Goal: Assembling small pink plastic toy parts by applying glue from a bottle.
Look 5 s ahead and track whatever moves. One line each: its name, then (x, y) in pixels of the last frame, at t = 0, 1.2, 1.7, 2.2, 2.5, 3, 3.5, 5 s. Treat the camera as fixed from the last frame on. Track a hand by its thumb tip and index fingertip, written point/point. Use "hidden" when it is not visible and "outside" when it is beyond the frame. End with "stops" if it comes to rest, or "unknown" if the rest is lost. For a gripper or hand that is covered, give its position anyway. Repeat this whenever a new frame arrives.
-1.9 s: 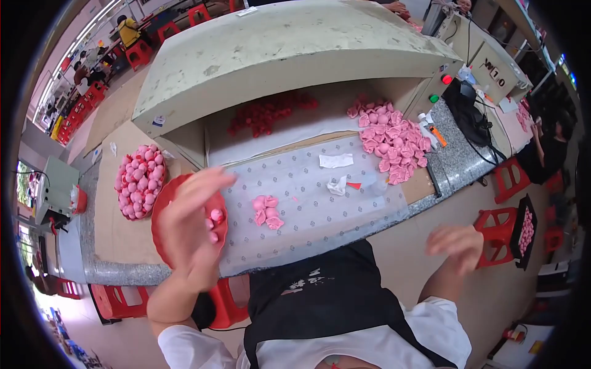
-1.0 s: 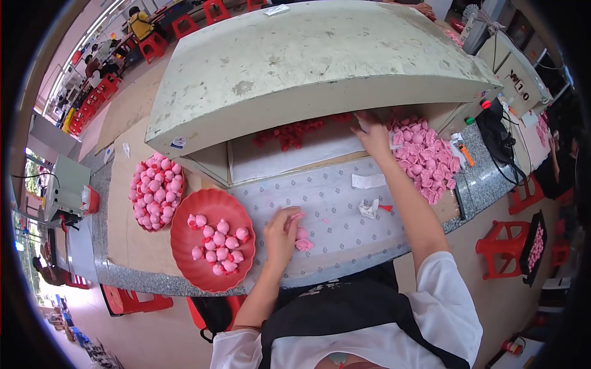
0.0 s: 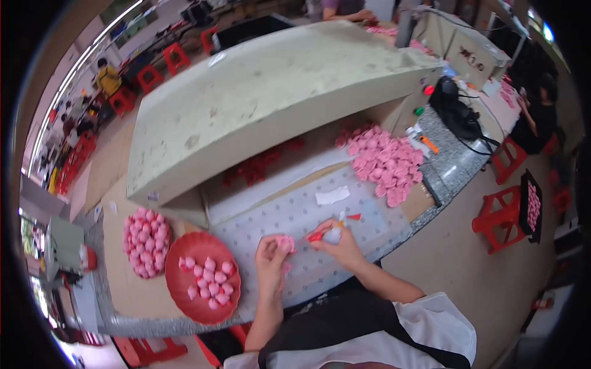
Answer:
translucent glue bottle with orange nozzle: (332, 235) (320, 246) (320, 240) (309, 253) (335, 233) (313, 269) (306, 273) (311, 271)
hollow pink toy half-shell: (285, 244) (299, 249) (304, 252) (283, 254) (287, 251) (300, 257) stops
small red toy base: (315, 237) (306, 248) (309, 257) (289, 260) (288, 260) (297, 268) stops
left hand: (287, 244)/(282, 236) (297, 252)/(295, 248) (289, 252)/(293, 246) (280, 271)/(277, 245) (271, 260)/(282, 239) (283, 265)/(298, 243) stops
right hand: (314, 244)/(314, 231) (304, 255)/(301, 246) (306, 253)/(309, 247) (304, 263)/(301, 251) (343, 239)/(351, 218) (317, 289)/(329, 260) (312, 291)/(324, 264) (313, 290)/(326, 266)

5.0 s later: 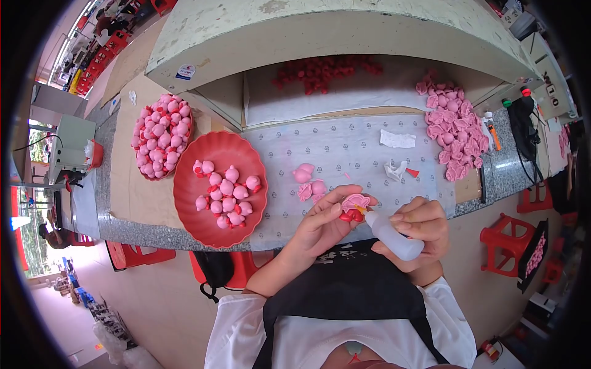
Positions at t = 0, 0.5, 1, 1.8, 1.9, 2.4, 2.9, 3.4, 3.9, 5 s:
translucent glue bottle with orange nozzle: (394, 236) (395, 237) (400, 236) (398, 228) (408, 225) (438, 197) (405, 225) (401, 223) (398, 230) (405, 231)
hollow pink toy half-shell: (356, 203) (356, 205) (357, 204) (358, 200) (366, 201) (338, 182) (345, 195) (345, 198) (347, 199) hidden
small red toy base: (351, 216) (351, 218) (355, 217) (356, 213) (362, 213) (339, 195) (344, 208) (346, 212) (349, 212) hidden
left hand: (336, 207)/(358, 185) (337, 209)/(360, 190) (340, 210)/(362, 187) (343, 204)/(364, 183) (349, 204)/(370, 182) (320, 188)/(339, 165) (325, 203)/(346, 179) (330, 208)/(347, 181) (332, 211)/(346, 182) unknown
right hand: (367, 251)/(401, 229) (367, 249)/(399, 232) (372, 246)/(403, 231) (371, 234)/(405, 216) (384, 232)/(413, 215) (422, 208)/(447, 182) (377, 234)/(408, 212) (374, 229)/(404, 208) (372, 233)/(402, 215) (379, 237)/(409, 219)

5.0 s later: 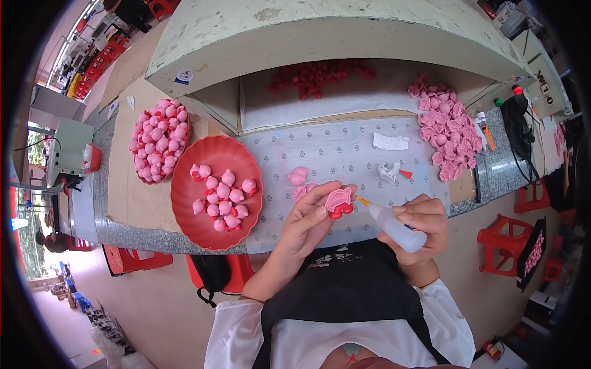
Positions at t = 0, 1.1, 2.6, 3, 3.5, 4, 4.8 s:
translucent glue bottle with orange nozzle: (398, 229) (385, 235) (400, 237) (390, 244) (387, 246) (384, 244) (407, 172)
hollow pink toy half-shell: hidden (339, 197) (337, 196) (338, 197) (342, 199) (342, 200) (276, 187)
small red toy base: hidden (342, 209) (340, 208) (340, 209) (342, 211) (342, 212) (281, 197)
right hand: (372, 235)/(402, 216) (376, 236)/(384, 224) (370, 247)/(402, 226) (364, 254)/(390, 232) (362, 257)/(387, 237) (359, 256)/(384, 235) (397, 182)/(416, 167)

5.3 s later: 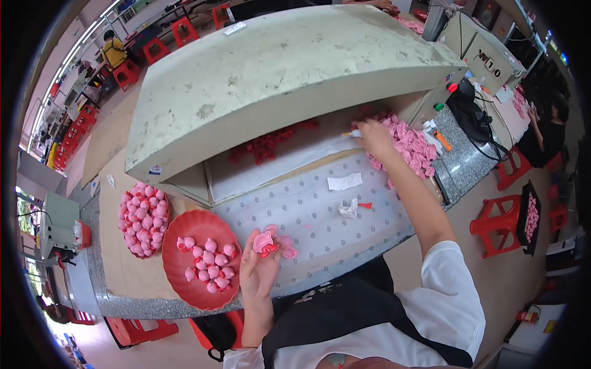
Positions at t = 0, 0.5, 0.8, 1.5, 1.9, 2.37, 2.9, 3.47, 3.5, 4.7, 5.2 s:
translucent glue bottle with orange nozzle: (357, 134) (342, 185) (349, 228) (363, 231) (364, 242) (342, 249) (343, 251) (334, 244) (334, 245) (333, 270) (339, 262)
hollow pink toy half-shell: (263, 242) (262, 241) (250, 250) (265, 249) (298, 244) (314, 253) (320, 257) (314, 255) (314, 256) (306, 265) (301, 268)
small red toy base: (269, 250) (268, 249) (256, 258) (271, 258) (301, 253) (313, 262) (319, 267) (319, 265) (319, 265) hidden hidden
rounded pink toy half-shell: hidden (325, 204) (323, 259) (323, 259) (330, 255) (299, 264) (298, 267) (303, 262) (304, 262) (297, 269) (294, 272)
left hand: (252, 254)/(255, 231) (251, 253)/(253, 229) (240, 262)/(242, 238) (253, 260)/(258, 236) (282, 252)/(293, 231) (305, 258)/(312, 232) (313, 265)/(315, 233) (314, 269)/(319, 246) (314, 269)/(319, 246) (303, 272)/(301, 262) (291, 277)/(290, 266)
right hand: (359, 137)/(358, 125) (345, 185)/(340, 177) (340, 233)/(336, 222) (351, 238)/(347, 227) (343, 256)/(342, 238) (322, 264)/(318, 245) (327, 268)/(314, 249) (324, 252)/(311, 249) (324, 252)/(311, 249) (309, 273)/(311, 256) (311, 274)/(313, 264)

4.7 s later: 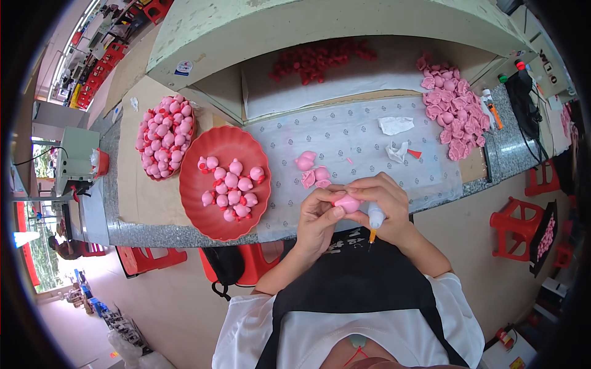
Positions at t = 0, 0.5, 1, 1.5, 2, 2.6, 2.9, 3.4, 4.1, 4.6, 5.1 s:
translucent glue bottle with orange nozzle: (376, 216) (385, 207) (387, 200) (402, 173) (403, 162) (358, 182) (365, 170) (374, 171) (402, 161) (386, 170) (350, 194)
hollow pink toy half-shell: (346, 204) (342, 206) (345, 200) (325, 182) (318, 172) (323, 185) (321, 180) (318, 181) (313, 180) (323, 181) (324, 183)
small red toy base: hidden hidden hidden (335, 189) (324, 183) (330, 196) (326, 194) (321, 195) (305, 187) (313, 189) (321, 187)
rounded pink toy half-shell: (347, 204) (342, 207) (345, 201) (325, 181) (319, 171) (322, 177) (323, 180) (321, 182) (317, 181) (327, 181) (326, 178)
crumpled white tissue: (397, 152) (397, 152) (397, 152) (395, 153) (393, 154) (328, 183) (337, 165) (345, 167) (376, 156) (356, 166) (332, 181)
left hand: (341, 212)/(341, 199) (326, 214)/(328, 201) (333, 212)/(337, 197) (328, 190)/(333, 173) (308, 173)/(329, 168) (314, 184)/(331, 171) (309, 178)/(330, 171) (307, 177)/(329, 177) (333, 191)/(316, 170) (342, 187)/(323, 172) (332, 183)/(323, 169)
right hand: (347, 214)/(356, 194) (351, 216)/(356, 204) (353, 212)/(358, 202) (378, 179)/(376, 162) (404, 166)/(400, 156) (334, 186)/(329, 174) (340, 165)/(340, 158) (347, 170)/(350, 157) (377, 157)/(380, 150) (353, 168)/(355, 162) (334, 182)/(337, 173)

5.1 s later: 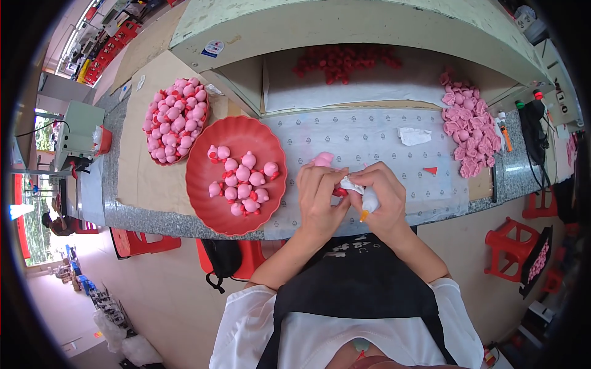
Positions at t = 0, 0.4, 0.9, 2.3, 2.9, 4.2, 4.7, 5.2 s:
translucent glue bottle with orange nozzle: (369, 201) (421, 182) (405, 204) (401, 198) (442, 185) (414, 190) (411, 192) (425, 209)
hollow pink toy half-shell: (347, 188) (345, 179) (370, 194) (362, 212) (219, 188) hidden hidden hidden
small red toy base: (339, 191) (330, 179) hidden (367, 217) hidden hidden hidden hidden
rounded pink toy half-shell: (346, 182) (345, 179) (362, 194) hidden (219, 188) hidden hidden hidden
crumpled white tissue: (351, 185) (391, 165) (391, 165) (375, 195) (420, 170) (420, 170) (420, 170) hidden
folded white tissue: (415, 137) (415, 137) (415, 137) (415, 137) (415, 137) (426, 159) (424, 161) (430, 165)
left hand: (350, 188)/(345, 173) (352, 193)/(346, 170) (351, 201)/(355, 183) (360, 207)/(368, 196) (319, 180)/(316, 163) (408, 169)/(411, 169) (412, 169)/(414, 169) (414, 164)/(415, 165)
right hand: (354, 187)/(359, 179) (402, 180)/(408, 161) (373, 207)/(378, 194) (378, 196)/(379, 189) (436, 190)/(439, 182) (414, 181)/(407, 176) (408, 181)/(407, 182) (427, 187)/(418, 193)

